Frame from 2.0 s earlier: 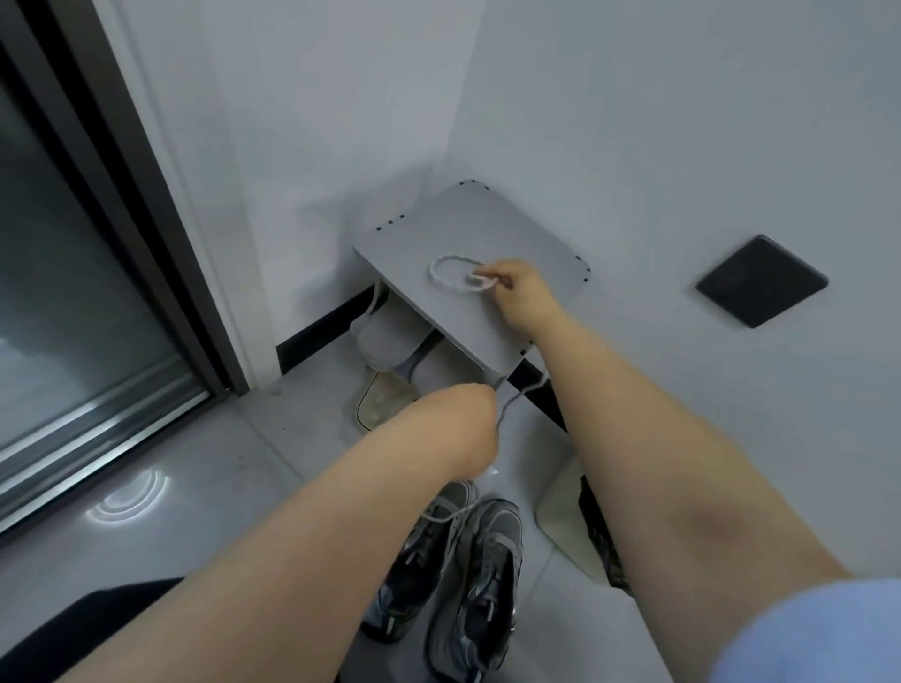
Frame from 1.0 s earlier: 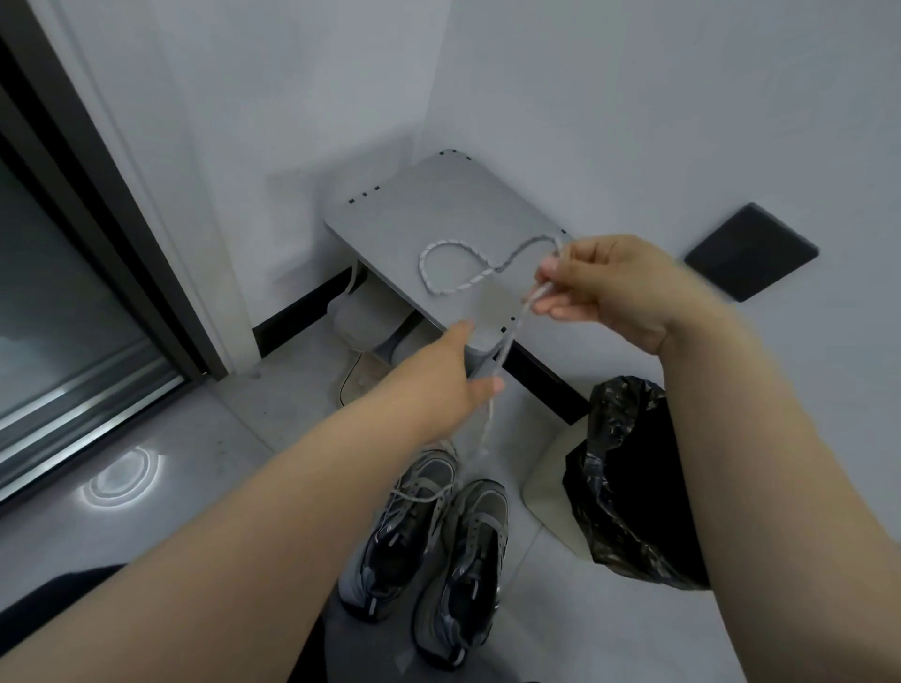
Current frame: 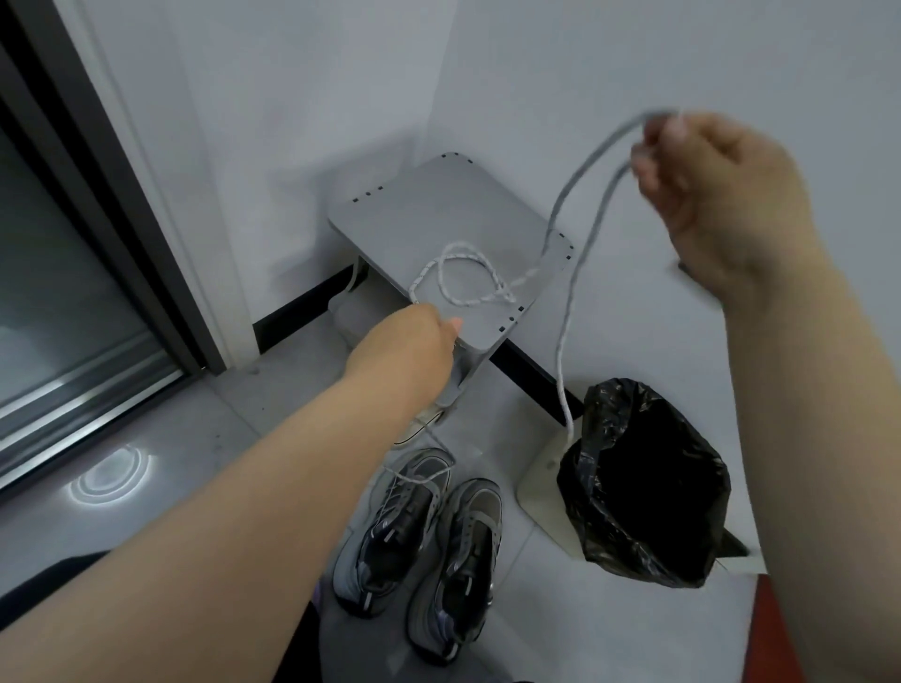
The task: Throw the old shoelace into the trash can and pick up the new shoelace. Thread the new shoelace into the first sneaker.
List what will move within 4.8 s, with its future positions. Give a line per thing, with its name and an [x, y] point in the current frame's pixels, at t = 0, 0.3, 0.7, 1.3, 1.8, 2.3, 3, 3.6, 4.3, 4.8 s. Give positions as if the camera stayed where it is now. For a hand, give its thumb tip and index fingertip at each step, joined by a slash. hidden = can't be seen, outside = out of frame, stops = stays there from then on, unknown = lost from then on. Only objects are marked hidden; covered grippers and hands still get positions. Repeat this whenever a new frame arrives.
loose white speckled shoelace: [541, 263] [508, 234] [481, 264] [490, 286] stops
sneaker's white speckled shoelace: [415, 477] [415, 474] [426, 440] [490, 426] [546, 471] [481, 506] outside outside outside outside
grey and white sneaker: [459, 568] [459, 568] [459, 568] [459, 568] [459, 568] [458, 562] outside outside outside outside
left hand: [453, 315]/[435, 338] [453, 352]/[447, 369] [438, 351]/[467, 335] [514, 356]/[505, 376] [503, 405]/[490, 436] [494, 435]/[479, 439] [603, 527]/[620, 559] outside outside outside
right hand: [654, 136]/[647, 136] outside [525, 265]/[521, 262] [498, 395]/[483, 384] [599, 509]/[590, 524] [481, 584]/[486, 585] outside outside outside outside

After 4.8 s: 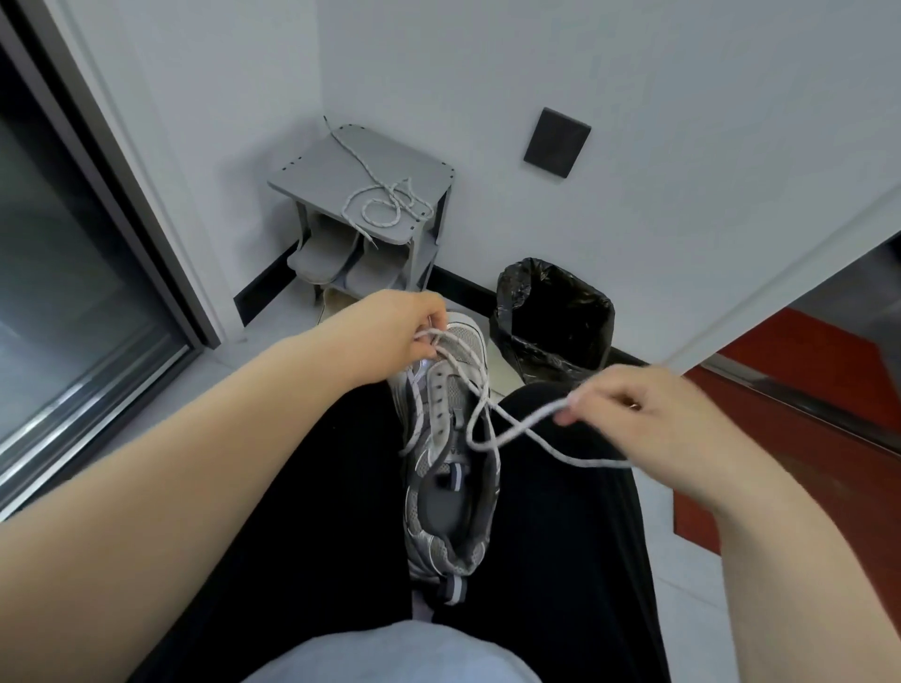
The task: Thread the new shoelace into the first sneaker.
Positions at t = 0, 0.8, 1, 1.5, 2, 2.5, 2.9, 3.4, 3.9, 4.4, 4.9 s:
sneaker's white speckled shoelace: [500, 423] [541, 418] [517, 397] [504, 349] [479, 459] [479, 437] [500, 414] [465, 426] [470, 433] [474, 457] [460, 451]
left hand: [441, 349]/[445, 328] [422, 262]/[465, 243] [470, 232]/[524, 182] [471, 174]/[507, 108] [402, 315]/[417, 281] [414, 374]/[425, 374] [401, 320]/[408, 328] [423, 384]/[438, 380] [439, 376]/[448, 376] [442, 389]/[446, 386] [434, 398]/[441, 392]
right hand: [558, 394]/[547, 419] [635, 340]/[624, 337] [570, 407]/[526, 384] [444, 357]/[433, 414] [458, 384]/[439, 389] [483, 467]/[492, 448] [552, 376]/[513, 379] [457, 445]/[451, 423] [483, 441]/[483, 422] [464, 473]/[473, 449] [460, 456]/[444, 421]

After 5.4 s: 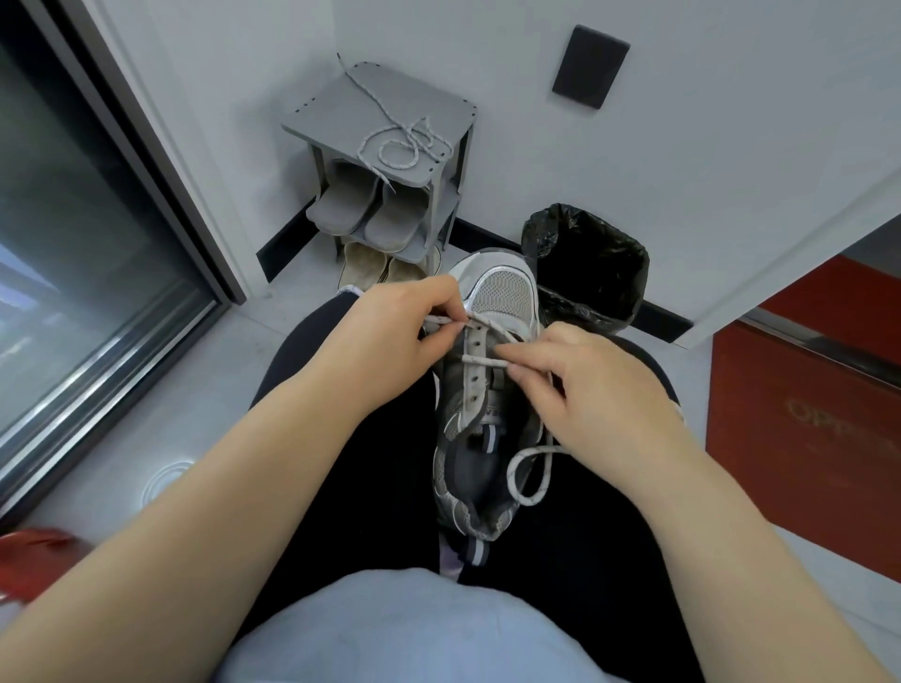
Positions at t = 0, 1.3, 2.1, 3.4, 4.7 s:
sneaker's white speckled shoelace: [493, 362] [552, 379] [526, 312] [509, 308] [489, 309]
left hand: [458, 323]/[461, 320] [463, 322]/[472, 324] [495, 332]/[481, 321] [459, 340]/[479, 317] [455, 339]/[482, 316]
right hand: [505, 360]/[483, 347] [525, 336]/[529, 335] [499, 366]/[531, 322] [531, 358]/[517, 333] [499, 325]/[496, 328]

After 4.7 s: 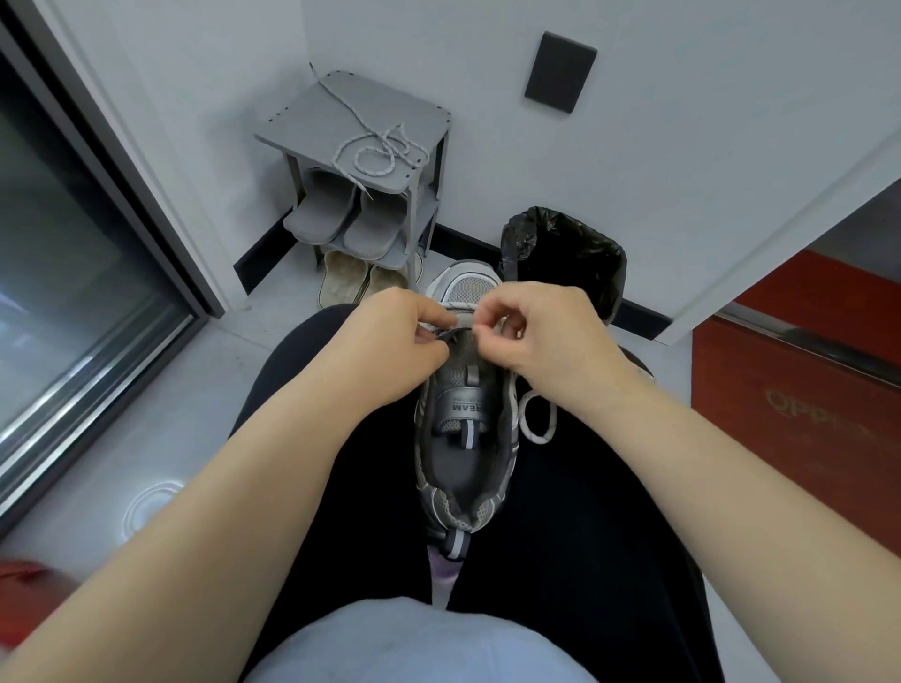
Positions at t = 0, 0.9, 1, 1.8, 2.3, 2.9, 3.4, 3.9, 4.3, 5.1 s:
sneaker's white speckled shoelace: [467, 313] [606, 351] [612, 353] [503, 333] [499, 328] [495, 324] [535, 360] [477, 314] [458, 333] [460, 323]
left hand: [435, 344]/[462, 320] [440, 346]/[475, 324] [447, 346]/[483, 323] [484, 325]/[496, 316] [475, 321]/[491, 311] [481, 323]/[492, 308] [490, 326]/[502, 331] [417, 219]/[425, 219] [420, 292]/[429, 314] [442, 275]/[429, 316]
right hand: [478, 328]/[475, 332] [458, 333]/[464, 336] [465, 334]/[470, 339] [493, 339]/[498, 307] [478, 352]/[475, 347] [489, 335]/[489, 339] [502, 315]/[508, 286] [480, 333]/[487, 322] [466, 339]/[488, 321] [477, 342]/[494, 325]

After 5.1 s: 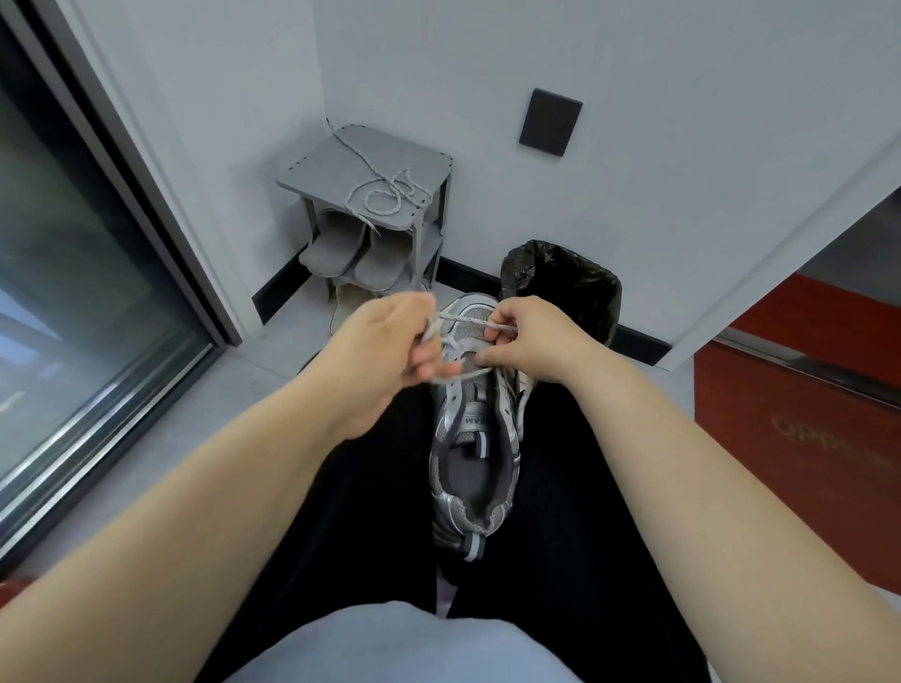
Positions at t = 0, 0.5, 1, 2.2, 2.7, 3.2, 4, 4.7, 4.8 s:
sneaker's white speckled shoelace: [453, 342] [458, 351] [439, 351] [476, 401] [461, 418] [458, 325] [517, 389] [520, 356] [510, 348]
left hand: [434, 298]/[422, 332] [484, 389]/[430, 400] [379, 322]/[327, 378] [469, 456]/[425, 474] [448, 448]/[402, 463] [417, 314]/[410, 336] [530, 328]/[512, 347] [519, 367]/[529, 342] [524, 369]/[514, 342]
right hand: [472, 361]/[486, 345] [480, 360]/[493, 350] [481, 360]/[491, 349] [471, 376]/[495, 362] [463, 386]/[466, 353] [517, 235]/[537, 289] [588, 306]/[536, 316] [513, 379]/[511, 324] [502, 377]/[488, 344]

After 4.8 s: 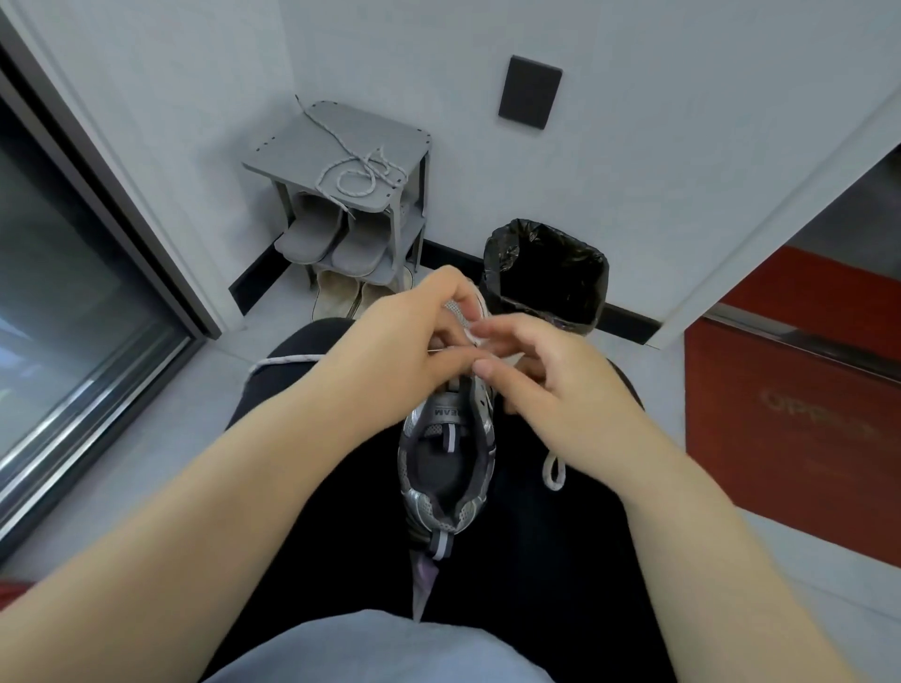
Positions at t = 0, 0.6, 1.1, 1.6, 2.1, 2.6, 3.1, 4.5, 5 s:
sneaker's white speckled shoelace: [476, 331] [485, 351] [481, 348] [479, 346] [455, 344] [462, 319] [436, 349] [413, 367] [359, 360]
left hand: [492, 353]/[480, 325] [461, 356]/[476, 340] [456, 354]/[476, 342] [467, 344]/[466, 339] [429, 340]/[427, 339] [424, 302]/[437, 313] [423, 363]/[367, 391] [356, 406]/[327, 417] [407, 255]/[419, 286]
right hand: [468, 362]/[453, 327] [491, 364]/[486, 368] [477, 351]/[471, 357] [481, 345]/[471, 350] [474, 337]/[468, 340] [446, 336]/[500, 324] [460, 390]/[479, 332] [461, 388]/[462, 336] [445, 369]/[432, 351]

